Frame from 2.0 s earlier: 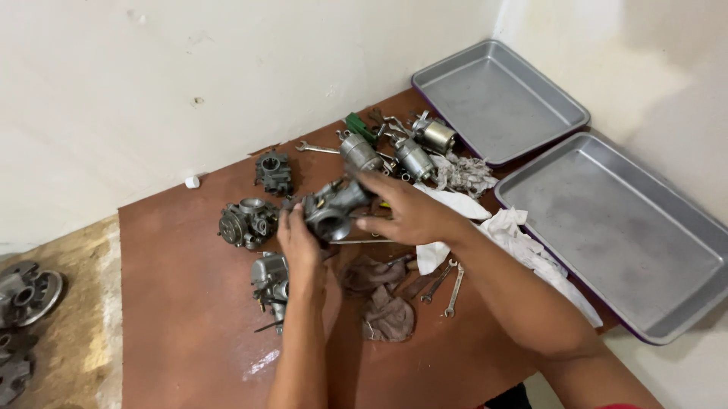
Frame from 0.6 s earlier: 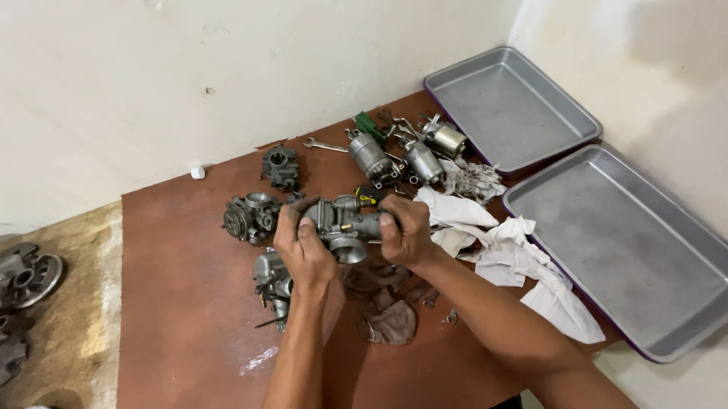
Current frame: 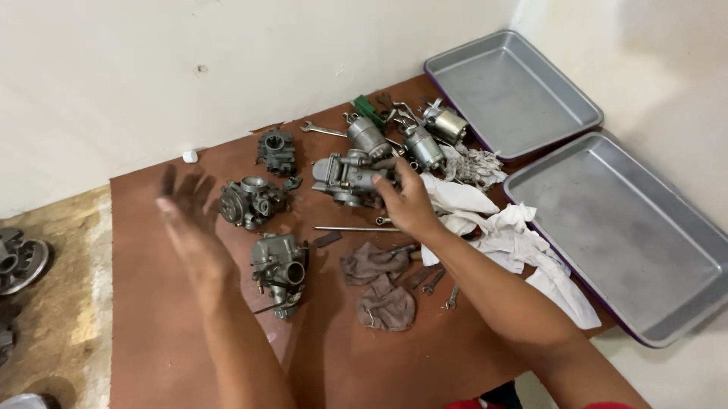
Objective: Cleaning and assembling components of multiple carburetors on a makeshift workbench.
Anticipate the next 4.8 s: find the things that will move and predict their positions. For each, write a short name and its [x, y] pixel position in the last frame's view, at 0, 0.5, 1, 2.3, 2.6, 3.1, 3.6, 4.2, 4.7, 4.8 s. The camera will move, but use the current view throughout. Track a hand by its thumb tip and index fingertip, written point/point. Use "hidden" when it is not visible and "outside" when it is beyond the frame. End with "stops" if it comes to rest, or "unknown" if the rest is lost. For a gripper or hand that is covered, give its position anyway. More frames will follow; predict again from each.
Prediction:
carburetor with long cylindrical neck: [350, 180] [319, 166] stops
carburetor with silver float bowl and black hose: [280, 270] [280, 270] [280, 270] [256, 275] [260, 274] [262, 272] [242, 280] [242, 269] [251, 267] [250, 271]
left hand: [161, 199]/[168, 166] [95, 222]/[123, 186] [97, 215]/[129, 187] [85, 220]/[118, 191] [85, 222]/[116, 192] [89, 221]/[120, 193] [88, 223]/[121, 194] stops
right hand: [376, 179]/[374, 175] [323, 191]/[332, 171] [323, 199]/[329, 181] [282, 296]/[270, 266] [289, 295]/[276, 265] [297, 295]/[286, 262] [271, 303]/[257, 272] [276, 282]/[267, 249] [297, 275]/[285, 246] [299, 281]/[284, 254]

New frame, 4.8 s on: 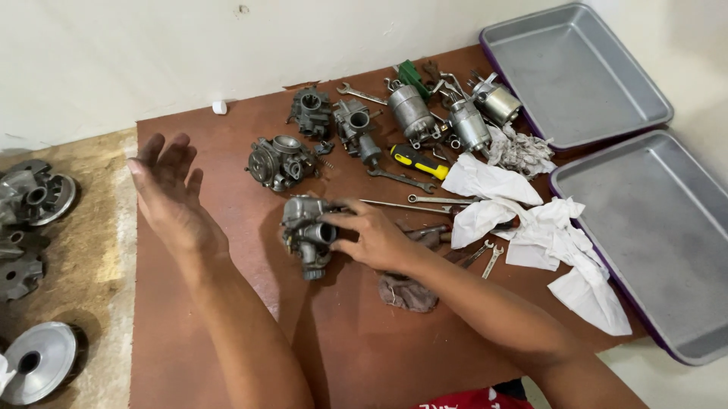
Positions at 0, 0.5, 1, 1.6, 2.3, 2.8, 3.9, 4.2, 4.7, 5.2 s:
carburetor with silver float bowl and black hose: [308, 234] [327, 237] [366, 226] [366, 226] [366, 226] [366, 226] [366, 226] [366, 226] [359, 207] [379, 209]
long screwdriver with red and black handle: [433, 210] [433, 210] [431, 209] [418, 180] [355, 186] [342, 169] [459, 160] [465, 159] [471, 157] [472, 156]
left hand: [132, 163]/[160, 136] [169, 151]/[196, 132] [305, 175]/[290, 175] [318, 159]/[308, 154] [274, 152]/[296, 196] [211, 164]/[238, 195] [326, 179]/[310, 168] [330, 193]/[318, 190] [328, 242]/[327, 194] [337, 256]/[345, 195]
right hand: [333, 248]/[321, 219] [339, 264]/[332, 229] [410, 213]/[411, 199] [414, 189]/[409, 179] [374, 206]/[366, 181] [408, 184]/[405, 157] [531, 97]/[499, 97] [539, 98]/[505, 97] [546, 97]/[512, 93] [549, 96]/[513, 90]

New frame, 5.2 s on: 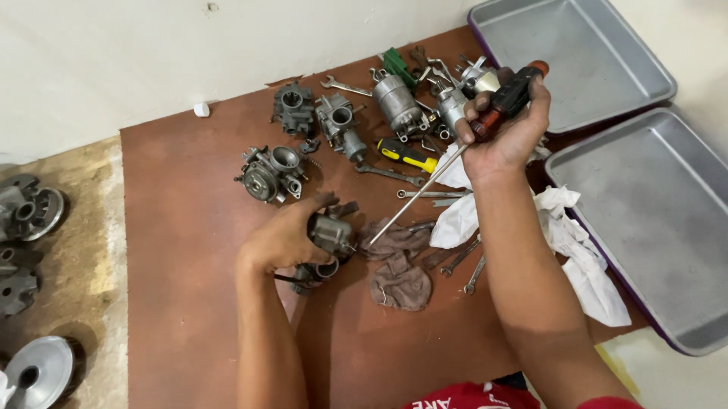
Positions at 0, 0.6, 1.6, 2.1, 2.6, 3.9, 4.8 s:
carburetor with silver float bowl and black hose: [325, 245] [343, 239] [348, 225] [345, 236] [319, 242] [326, 241] [329, 224]
long screwdriver with red and black handle: [461, 151] [445, 157] [457, 150] [459, 148] [442, 169] [430, 159] [414, 136]
left hand: [327, 264]/[333, 198] [336, 267]/[354, 201] [353, 273]/[317, 173] [333, 288]/[325, 188] [326, 281]/[316, 193] [352, 255]/[310, 210] [351, 246]/[309, 209]
right hand: [540, 79]/[501, 75] [532, 83]/[489, 78] [547, 83]/[505, 76] [546, 86]/[508, 80] [526, 116]/[491, 113] [517, 108]/[478, 108] [475, 64]/[476, 58]

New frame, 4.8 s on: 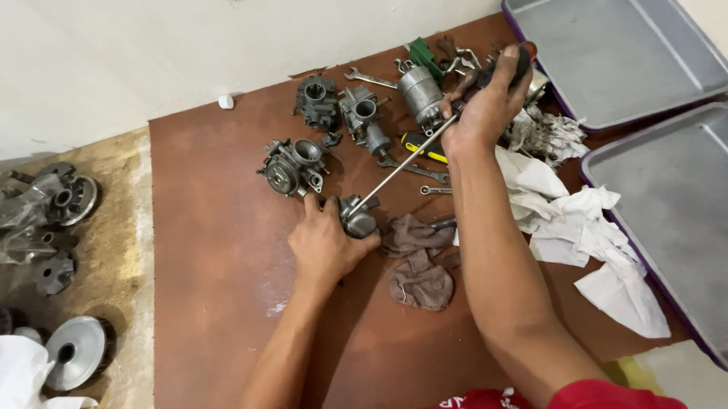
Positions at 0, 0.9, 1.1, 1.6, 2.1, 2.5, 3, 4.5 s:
carburetor with silver float bowl and black hose: [357, 219] [355, 219] [355, 219] [357, 218] [357, 217] [356, 215] [356, 213] [369, 238]
long screwdriver with red and black handle: [444, 127] [432, 113] [430, 111] [428, 104] [427, 104] [418, 107] [418, 94] [480, 112]
left hand: [375, 239]/[333, 200] [372, 238]/[331, 206] [373, 237]/[334, 208] [373, 237]/[335, 211] [374, 235]/[333, 205] [374, 231]/[336, 206] [374, 232]/[331, 197] [359, 253]/[349, 213]
right hand: [515, 50]/[516, 43] [508, 50]/[468, 51] [511, 45]/[465, 45] [504, 39]/[459, 37] [477, 53]/[443, 64] [420, 76]/[422, 77] [430, 77]/[414, 66] [521, 89]/[475, 62]

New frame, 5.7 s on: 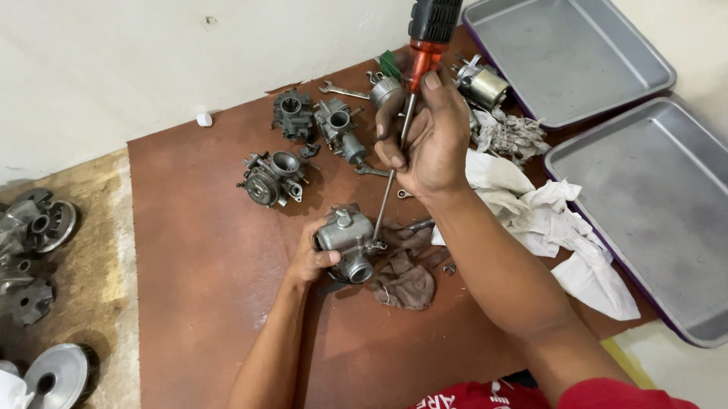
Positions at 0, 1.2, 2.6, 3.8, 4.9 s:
carburetor with silver float bowl and black hose: [347, 243] [345, 244] [336, 259] [333, 258] [274, 251]
long screwdriver with red and black handle: [409, 108] [399, 123] [339, 191] [330, 165] [411, 251]
left hand: [335, 257]/[330, 220] [331, 257]/[345, 223] [322, 282]/[336, 229] [327, 281]/[335, 219] [284, 278]/[264, 223]
right hand: [433, 77]/[399, 58] [439, 51]/[415, 11] [366, 165]/[358, 73] [350, 83]/[313, 26] [465, 271]/[456, 242]

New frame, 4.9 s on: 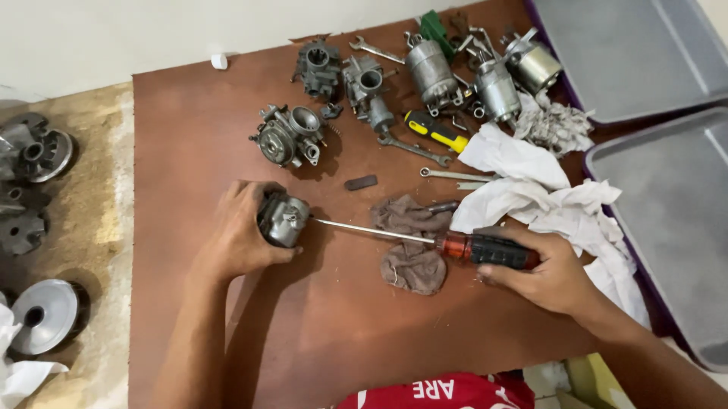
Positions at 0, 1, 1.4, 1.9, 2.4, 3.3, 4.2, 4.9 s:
carburetor with silver float bowl and black hose: [284, 220] [268, 220] [261, 210] [262, 202] [260, 197] [253, 192] [261, 211] [258, 227]
long screwdriver with red and black handle: [430, 241] [391, 227] [385, 226] [383, 222] [380, 223] [372, 231] [367, 262] [368, 269]
left hand: [292, 251]/[277, 189] [291, 205]/[280, 195] [290, 182]/[271, 186] [289, 175]/[274, 171] [291, 170]/[272, 167] [287, 163]/[294, 166] [312, 180]/[287, 163] [246, 262]/[263, 170]
right hand: [485, 270]/[479, 238] [439, 237]/[427, 219] [437, 233]/[425, 222] [433, 226]/[423, 221] [433, 238]/[423, 219] [425, 259]/[415, 227] [416, 293]/[411, 267] [416, 298]/[409, 273]

